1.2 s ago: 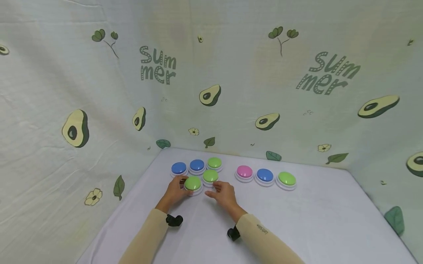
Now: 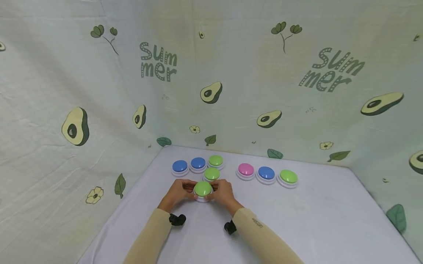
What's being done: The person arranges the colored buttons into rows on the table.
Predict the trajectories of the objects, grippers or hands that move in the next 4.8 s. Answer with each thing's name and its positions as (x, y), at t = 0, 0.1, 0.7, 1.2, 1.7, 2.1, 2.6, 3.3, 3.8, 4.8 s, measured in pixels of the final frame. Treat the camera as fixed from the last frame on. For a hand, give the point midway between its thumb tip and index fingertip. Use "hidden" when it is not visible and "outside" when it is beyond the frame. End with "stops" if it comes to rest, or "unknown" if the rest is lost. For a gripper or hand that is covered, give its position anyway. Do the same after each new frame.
green button with white base: (203, 190) (203, 190) (203, 190) (203, 190) (206, 192) (224, 191) (250, 192) (284, 195) (303, 196) (314, 184)
left hand: (198, 193) (197, 193) (198, 193) (198, 193) (201, 195) (218, 194) (245, 195) (279, 200) (299, 203) (315, 199)
right hand: (207, 193) (207, 193) (207, 194) (208, 194) (210, 195) (228, 195) (256, 196) (291, 200) (312, 202) (325, 191)

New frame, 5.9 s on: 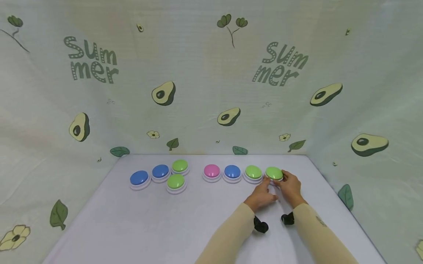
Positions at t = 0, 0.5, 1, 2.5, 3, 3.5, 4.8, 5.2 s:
left hand: (278, 190) (277, 190) (278, 191) (238, 195) (189, 180) (170, 183) (170, 191) (170, 192)
right hand: (283, 178) (282, 179) (283, 179) (254, 164) (204, 181) (184, 188) (179, 190) (180, 190)

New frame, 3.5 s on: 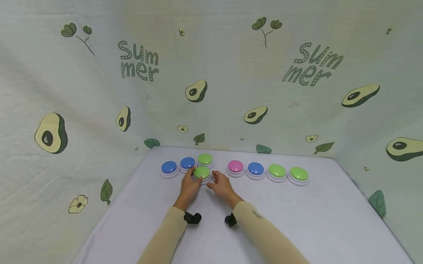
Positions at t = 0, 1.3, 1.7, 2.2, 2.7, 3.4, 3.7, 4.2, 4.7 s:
green button with white base: (202, 174) (202, 178) (202, 178) (211, 180) (228, 182) (236, 186) stops
left hand: (198, 174) (198, 182) (198, 182) (208, 184) (224, 185) (233, 189) stops
right hand: (211, 180) (206, 181) (206, 181) (216, 184) (233, 186) (241, 190) stops

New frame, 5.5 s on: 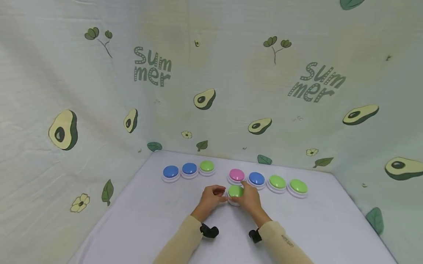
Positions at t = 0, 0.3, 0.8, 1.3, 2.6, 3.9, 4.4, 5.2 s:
blue button with white base: (171, 172) (171, 172) (171, 172) (171, 174) (193, 189) (205, 191) stops
left hand: (228, 196) (202, 182) (168, 170) (170, 174) (190, 192) (201, 193) stops
right hand: (238, 192) (222, 188) (206, 194) (204, 196) (205, 195) (209, 193) stops

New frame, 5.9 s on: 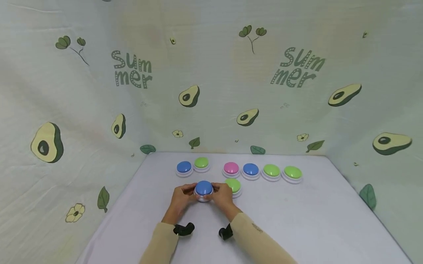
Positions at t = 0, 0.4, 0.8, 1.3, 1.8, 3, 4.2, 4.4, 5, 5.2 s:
blue button with white base: (204, 189) (216, 180) (235, 177) (253, 181) (256, 186) (254, 186) stops
left hand: (198, 193) (211, 185) (231, 181) (250, 183) (253, 188) (252, 189) (238, 179) (223, 173) (186, 165) (184, 168)
right hand: (209, 192) (221, 184) (241, 181) (260, 185) (261, 191) (260, 190) (257, 185) (250, 181) (212, 184) (207, 185)

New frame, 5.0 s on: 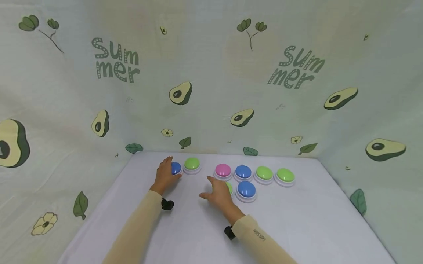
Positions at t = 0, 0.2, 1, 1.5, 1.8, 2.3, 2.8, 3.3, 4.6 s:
blue button with white base: (174, 169) (174, 169) (178, 183) (184, 191) (184, 191) (184, 191) (184, 191) (184, 191) (215, 183)
left hand: (176, 167) (174, 170) (176, 185) (179, 193) (179, 194) (178, 195) (178, 196) (177, 196) (209, 188)
right hand: (204, 188) (198, 190) (192, 191) (190, 193) (188, 194) (189, 194) (189, 194) (189, 194) (220, 187)

